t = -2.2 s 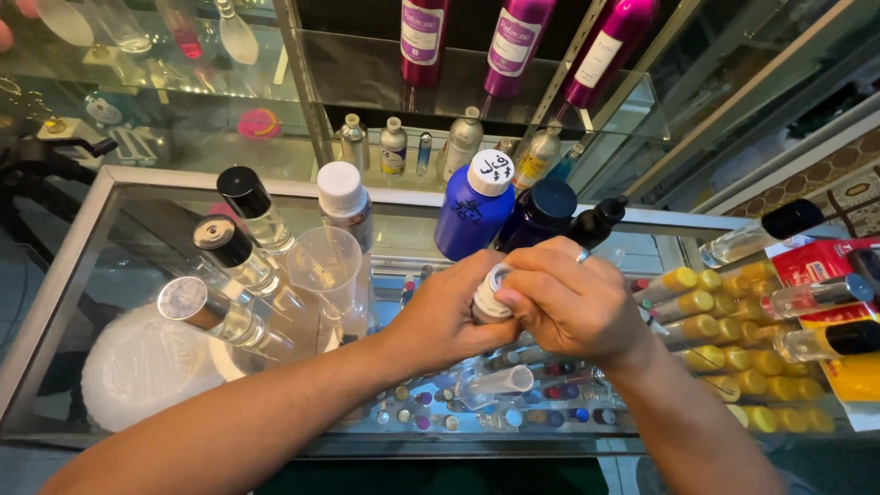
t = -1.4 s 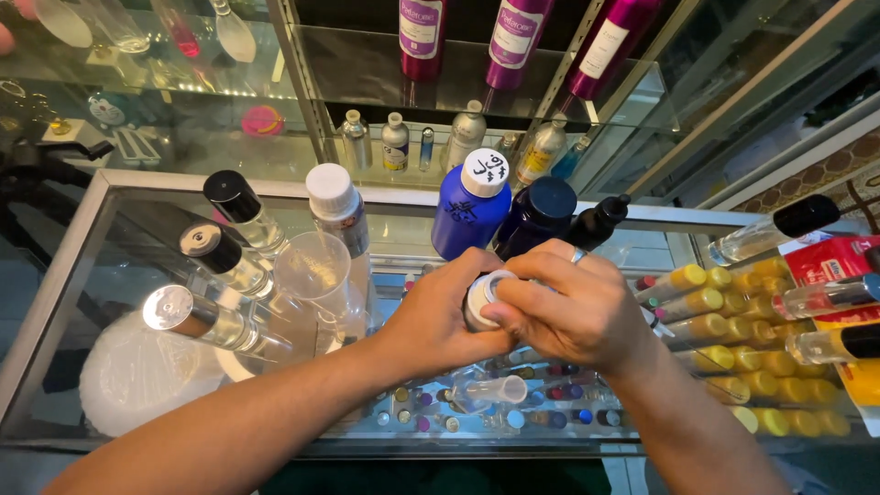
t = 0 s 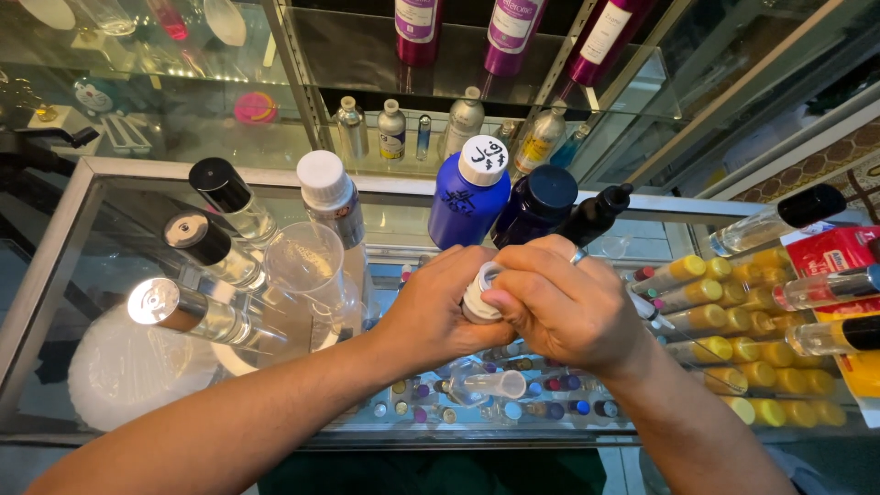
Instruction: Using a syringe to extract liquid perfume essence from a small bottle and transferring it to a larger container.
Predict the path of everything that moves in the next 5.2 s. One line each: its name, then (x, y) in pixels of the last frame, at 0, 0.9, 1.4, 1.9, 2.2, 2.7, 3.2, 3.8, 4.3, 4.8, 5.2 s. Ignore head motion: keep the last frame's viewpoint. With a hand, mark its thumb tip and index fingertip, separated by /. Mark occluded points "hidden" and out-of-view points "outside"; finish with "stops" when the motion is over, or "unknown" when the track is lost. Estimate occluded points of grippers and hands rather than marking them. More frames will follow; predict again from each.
translucent inner bottle plug: (492, 276) (494, 273) (505, 268) (535, 297) stops
plastic syringe with long needle: hidden (631, 282) (631, 282) (631, 282) (631, 282) (631, 282) (623, 282) (616, 282) (685, 278) (627, 345) (769, 281)
left hand: (527, 317)/(509, 273) (528, 320)/(508, 273) (535, 317)/(510, 271) (523, 321)/(510, 272) (517, 316)/(509, 275) (510, 313)/(502, 274) (510, 312)/(503, 273) (519, 325)/(502, 280) (514, 331)/(498, 272) (510, 336)/(496, 272) (507, 333)/(489, 271)
right hand: (493, 292)/(498, 290) (494, 289)/(506, 287) (496, 284)/(483, 247) (529, 309)/(528, 293) (509, 305)/(508, 291) (498, 308)/(497, 295) (545, 296)/(547, 282) (630, 306)/(619, 269) (681, 310)/(721, 253) (637, 365)/(650, 276) (753, 294)/outside

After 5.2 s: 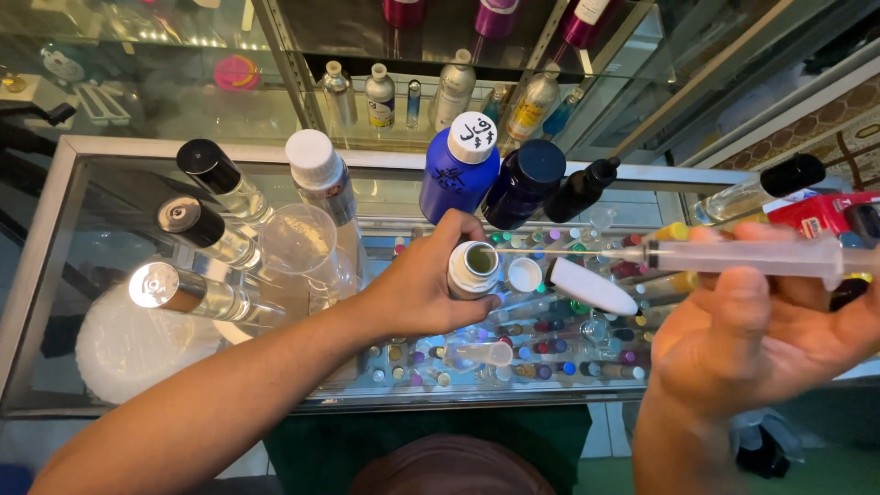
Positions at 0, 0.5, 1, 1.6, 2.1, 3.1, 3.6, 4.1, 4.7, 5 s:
plastic syringe with long needle: (743, 257) (635, 205) (617, 207) (602, 208) stops
right hand: (730, 267)/(862, 247) (678, 201)/(679, 147) (687, 187)/(624, 191) (665, 181)/(612, 209) (666, 179)/(609, 211) (675, 174)/(609, 212) (684, 172)/(610, 211) (695, 169)/(611, 211) (710, 168)/(612, 216) (715, 168)/(614, 218)

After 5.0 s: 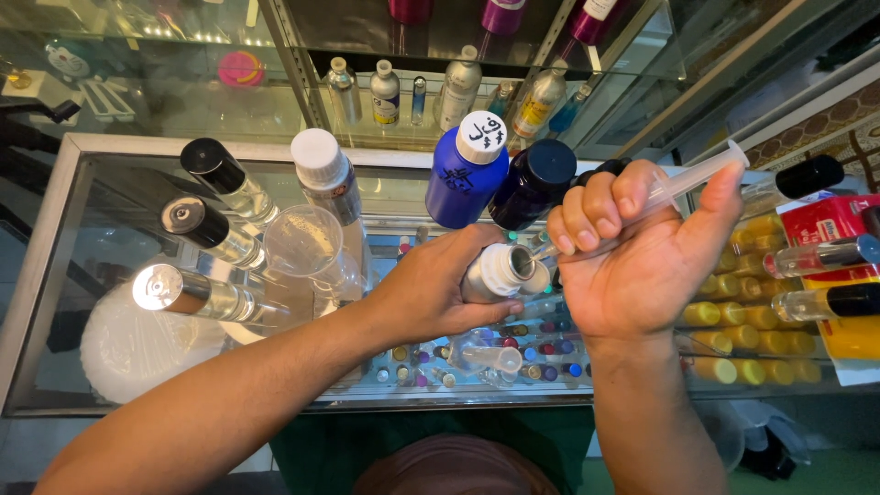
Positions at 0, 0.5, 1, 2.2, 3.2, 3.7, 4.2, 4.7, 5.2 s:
plastic syringe with long needle: (623, 214) (627, 210) (682, 232) (732, 237) (734, 258) (744, 264) (744, 226) (715, 200) (711, 207)
small clear plastic measuring cylinder: (491, 357) (491, 357) (491, 357) (491, 357) (491, 357) (492, 348) (487, 321) stops
left hand: (518, 316)/(506, 250) (517, 316)/(505, 249) (515, 313)/(506, 252) (512, 304)/(495, 237) (474, 353)/(494, 252) (511, 375)/(511, 330) (510, 341)/(499, 312) (509, 329)/(496, 304) (513, 330)/(509, 304)
right hand: (737, 173)/(628, 223) (741, 178)/(627, 219) (688, 236)/(706, 192) (742, 237)/outside (761, 259)/(870, 199) (748, 252)/(861, 193) (744, 212)/(868, 150) (736, 180)/(851, 113) (737, 184)/(847, 120)

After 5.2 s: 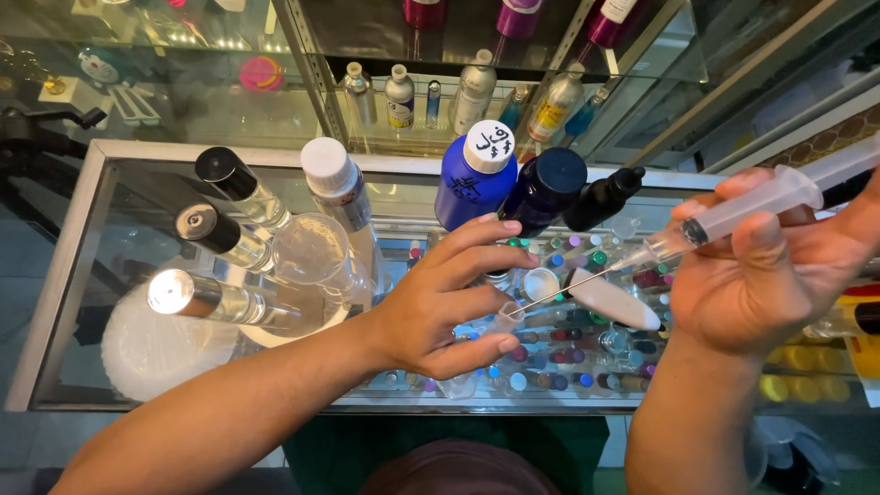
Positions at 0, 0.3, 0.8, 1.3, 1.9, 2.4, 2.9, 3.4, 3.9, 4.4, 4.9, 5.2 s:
plastic syringe with long needle: (726, 219) (726, 219) (726, 220) (729, 217) (726, 216) (724, 217) (722, 218) (723, 219) (722, 218) (722, 219) (722, 221) (754, 217)
right hand: (753, 196)/(873, 130) (750, 199)/(868, 134) (747, 203)/(863, 137) (752, 206)/(869, 141) (754, 206)/(869, 141) (754, 210)/(869, 144) (755, 210)/(868, 145) (756, 212)/(865, 150) (756, 211)/(864, 154) (758, 212)/(852, 157) (763, 215)/(850, 165) (802, 213)/(869, 167)

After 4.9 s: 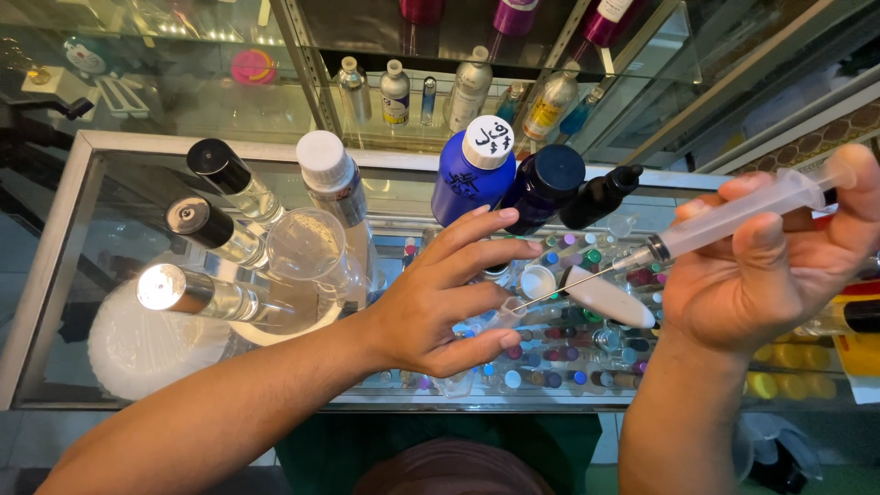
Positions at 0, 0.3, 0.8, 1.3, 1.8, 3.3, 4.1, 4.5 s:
plastic syringe with long needle: (722, 220) (754, 216) (777, 198) (769, 200) (711, 227) (626, 216) (608, 225) (603, 224)
small clear plastic measuring cylinder: (494, 322) (496, 331) (492, 351) (496, 360) stops
left hand: (516, 338)/(509, 314) (515, 347)/(510, 324) (516, 375)/(519, 349) (486, 379)/(518, 320) (497, 307)/(496, 237) (515, 315)/(511, 249) stops
right hand: (763, 215)/(849, 165) (801, 213)/(868, 168) (818, 197)/outside (813, 198)/outside (723, 219)/(839, 166) (688, 190)/(622, 207) (670, 187)/(609, 223) (669, 186)/(600, 227)

